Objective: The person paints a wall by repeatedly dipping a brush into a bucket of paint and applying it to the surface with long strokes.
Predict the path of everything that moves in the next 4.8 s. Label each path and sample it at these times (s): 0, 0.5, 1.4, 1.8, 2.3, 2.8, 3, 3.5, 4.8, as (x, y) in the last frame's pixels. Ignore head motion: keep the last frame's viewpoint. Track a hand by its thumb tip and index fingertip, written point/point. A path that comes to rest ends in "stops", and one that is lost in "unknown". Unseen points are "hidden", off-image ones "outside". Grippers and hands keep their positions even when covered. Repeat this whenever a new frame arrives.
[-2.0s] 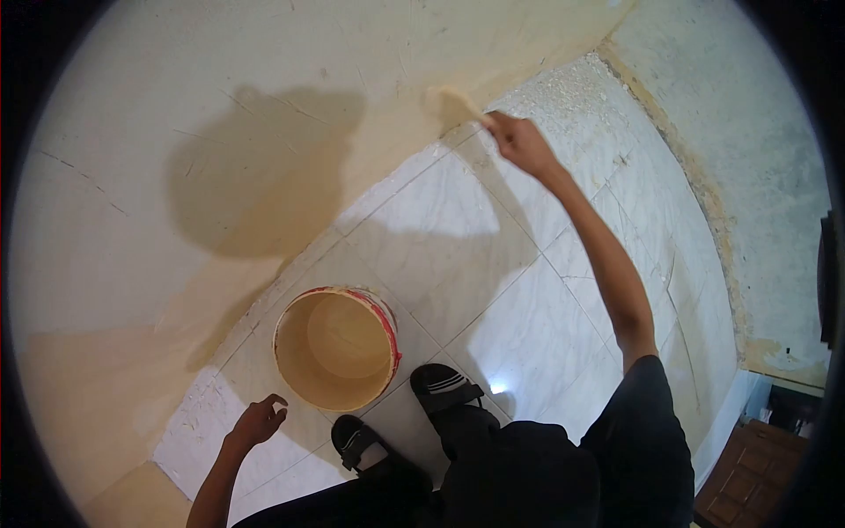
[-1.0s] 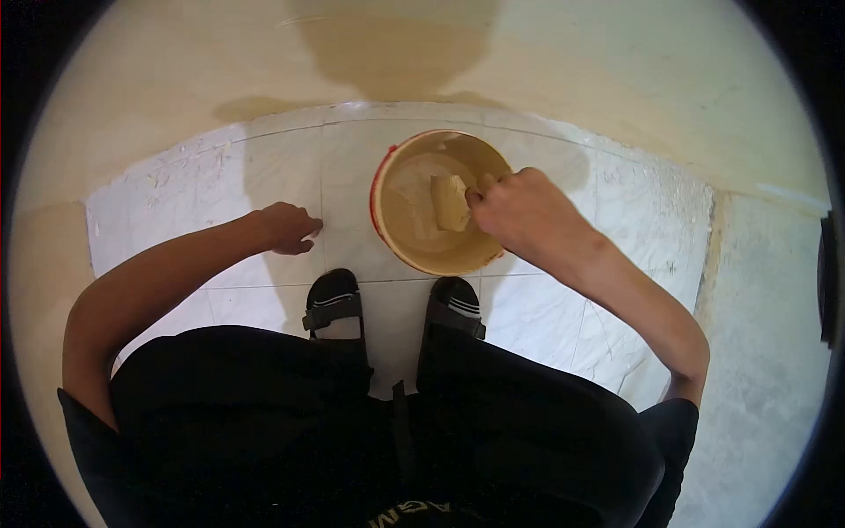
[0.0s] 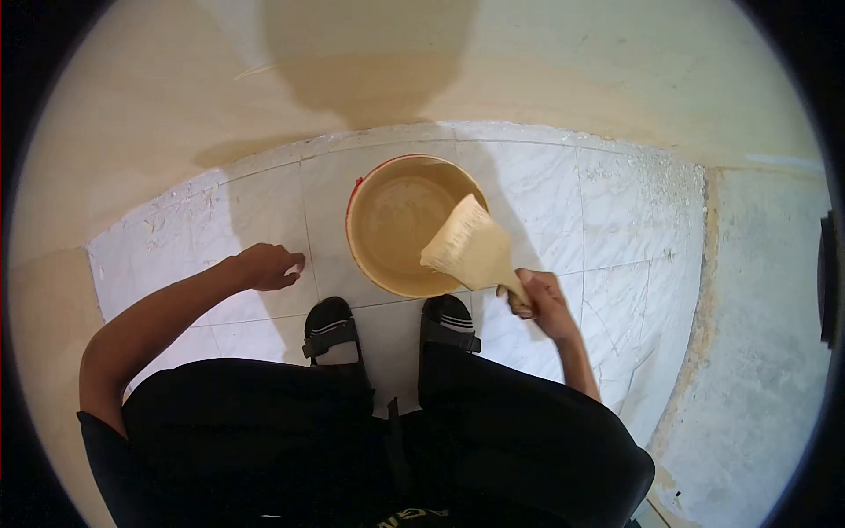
wide paint brush: (481, 255) (468, 250) (594, 243) (655, 191) (655, 146) (658, 146) (625, 136) (650, 142) (648, 124)
red and white paint bucket: (417, 226) (419, 227) (462, 228) stops
left hand: (294, 279)/(294, 269) (368, 282)/(366, 202) (365, 250)/(374, 220) (350, 242)/(356, 225) (321, 245)/(322, 228) (355, 252)/(365, 232) (359, 253)/(368, 234) (365, 250)/(373, 230) (362, 244)/(365, 229)
right hand: (528, 271)/(506, 297) (519, 281)/(512, 321) (615, 272)/(588, 298) (650, 210)/(635, 205) (649, 167)/(635, 170) (652, 166)/(641, 166) (620, 157)/(607, 161) (644, 161)/(631, 163) (656, 163)/(644, 156)

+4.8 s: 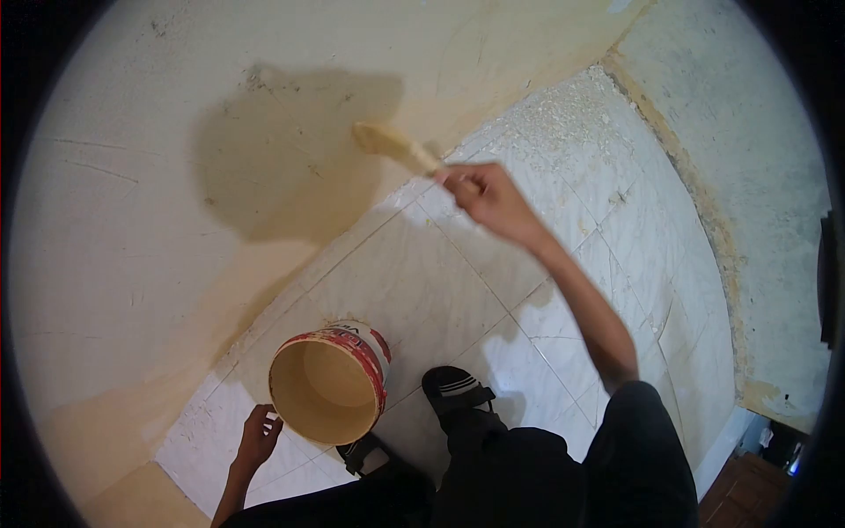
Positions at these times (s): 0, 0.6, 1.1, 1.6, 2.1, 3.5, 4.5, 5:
wide paint brush: (400, 149) (542, 72) (443, 159) (562, 82) (444, 166) (525, 64) (566, 55) (548, 168)
red and white paint bucket: (330, 383) (330, 383) (330, 383) (330, 383) (330, 383) (330, 383) (329, 383) (363, 357)
left hand: (280, 422)/(277, 412) (279, 419)/(277, 406) (281, 411)/(281, 397) (281, 412)/(283, 394) (295, 414)/(298, 399) (290, 422)/(290, 412) (315, 435)/(311, 414) (359, 403)/(350, 375)
right hand: (446, 182)/(433, 185) (557, 99)/(553, 106) (478, 181)/(483, 196) (572, 100)/(571, 107) (468, 191)/(469, 199) (561, 75)/(573, 77) (571, 84)/(574, 84) (592, 210)/(590, 211)

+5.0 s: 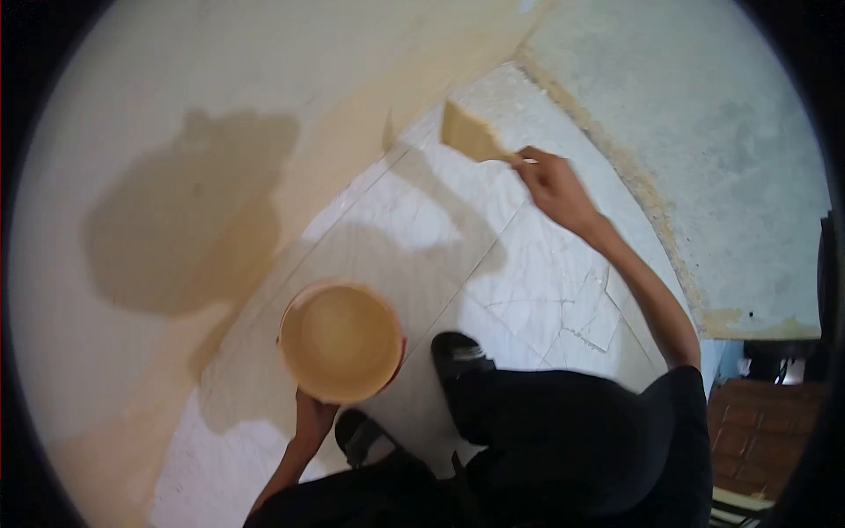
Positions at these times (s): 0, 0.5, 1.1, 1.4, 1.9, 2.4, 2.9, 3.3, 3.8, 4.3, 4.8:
wide paint brush: (478, 140) (371, 273) (406, 243) (405, 239) (441, 205) (415, 202) (423, 214) (430, 197) (470, 213) (455, 185) (431, 208)
red and white paint bucket: (341, 342) (369, 295) (382, 259) (390, 261) (428, 212) stops
left hand: (344, 393)/(330, 367) (368, 353)/(322, 317) (385, 317)/(332, 286) (408, 323)/(343, 284) (431, 271)/(373, 238) (357, 372)/(343, 373) (339, 376)/(334, 356) (345, 360)/(337, 344) (328, 327)/(326, 315) (303, 338)/(301, 329) (308, 343)/(307, 334)
right hand: (519, 164)/(517, 168) (419, 255)/(406, 238) (442, 213)/(422, 215) (445, 201)/(421, 206) (486, 187)/(461, 182) (459, 204)/(437, 204) (459, 198)/(447, 198) (474, 182)/(467, 177) (509, 214)/(510, 245) (494, 185)/(495, 212) (457, 193)/(474, 201)

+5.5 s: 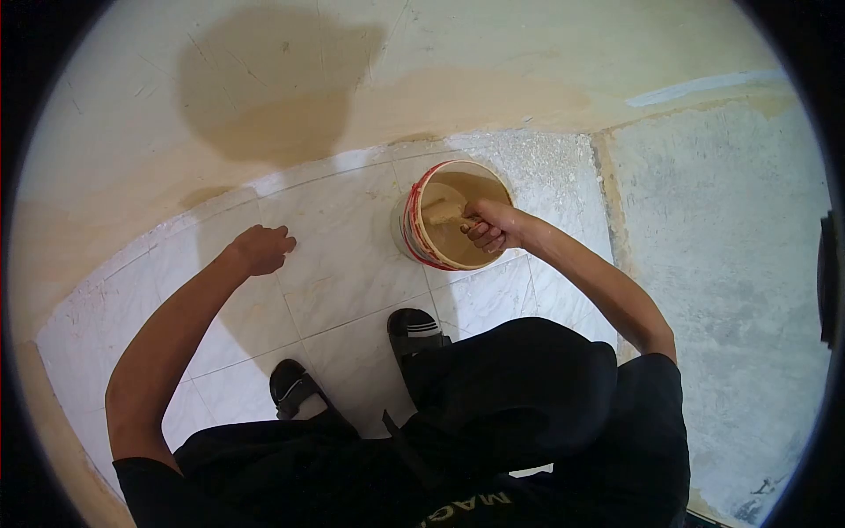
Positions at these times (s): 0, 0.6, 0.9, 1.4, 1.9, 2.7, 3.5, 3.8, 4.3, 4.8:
wide paint brush: (452, 214) (488, 232) (483, 232) (493, 235) (474, 138) (61, 231) (55, 220) (35, 211) hidden (88, 267)
left hand: (280, 259)/(283, 250) (278, 255)/(284, 249) (279, 264)/(283, 255) (277, 260)/(282, 252) (281, 270)/(287, 263) (290, 288)/(296, 267) (300, 281)/(312, 255) (300, 282)/(314, 252) (305, 285)/(318, 257) (325, 280)/(340, 252)
right hand: (464, 215)/(480, 223) (510, 271)/(513, 274) (507, 271)/(512, 260) (508, 273)/(514, 264) (490, 208)/(475, 185) (80, 281)/(82, 284) (74, 260)/(80, 270) (52, 248)/(58, 260) (48, 283)/(53, 292) (100, 292)/(101, 295)

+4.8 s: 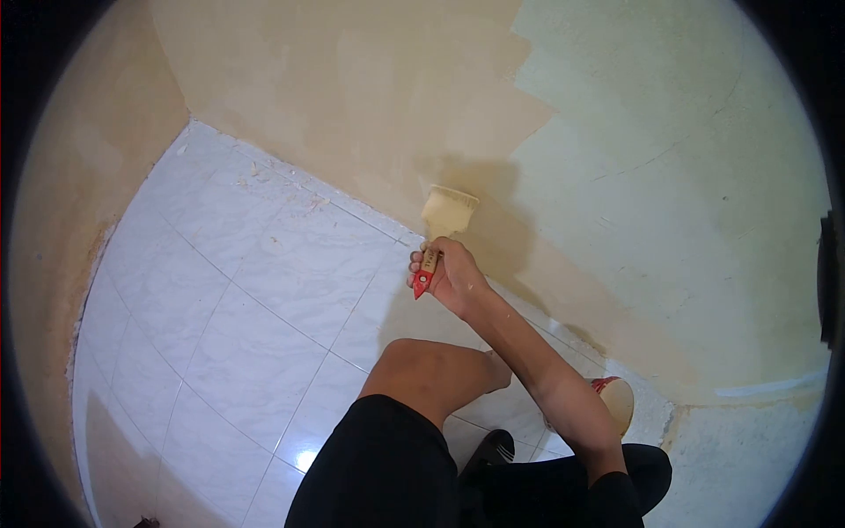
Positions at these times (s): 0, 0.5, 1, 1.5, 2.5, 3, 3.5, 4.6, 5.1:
wide paint brush: (444, 222) (478, 152) (446, 197) (447, 220) (416, 234) (426, 238) (519, 195) (569, 173) (485, 241)
left hand: (503, 392)/(521, 383) (598, 395)/(620, 383) (501, 398)/(519, 394) (479, 396)/(494, 392) (465, 398)/(478, 395) (462, 400)/(473, 399) (472, 396)/(482, 394) (455, 401)/(468, 402) (453, 412)/(484, 413)
right hand: (429, 245)/(426, 247) (470, 173)/(468, 176) (434, 220)/(428, 235) (441, 229)/(436, 248) (406, 256)/(408, 274) (422, 259)/(422, 276) (502, 218)/(489, 239) (552, 198)/(535, 225) (474, 261)/(465, 279)

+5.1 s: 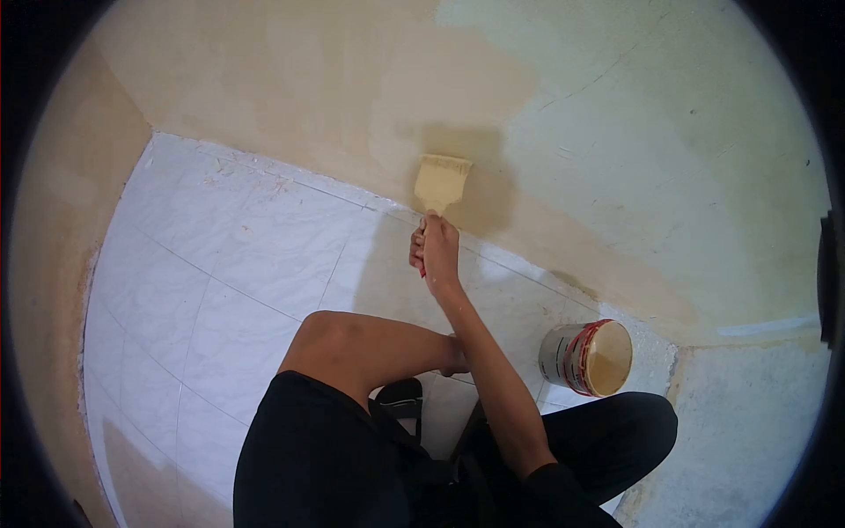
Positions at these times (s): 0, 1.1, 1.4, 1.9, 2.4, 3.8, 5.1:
wide paint brush: (440, 189) (523, 164) (540, 133) (517, 177) (484, 196) (465, 202) (522, 225)
left hand: (443, 372)/(475, 370) (448, 368)/(467, 365) (449, 364)/(461, 362) (447, 368)/(464, 364) (443, 367)/(456, 366) (441, 369)/(454, 368) (457, 380)/(466, 380)
right hand: (432, 210)/(425, 231) (492, 203)/(497, 201) (519, 169)/(531, 167) (495, 210)/(504, 205) (470, 225)/(473, 224) (447, 228)/(443, 246) (514, 250)/(503, 272)

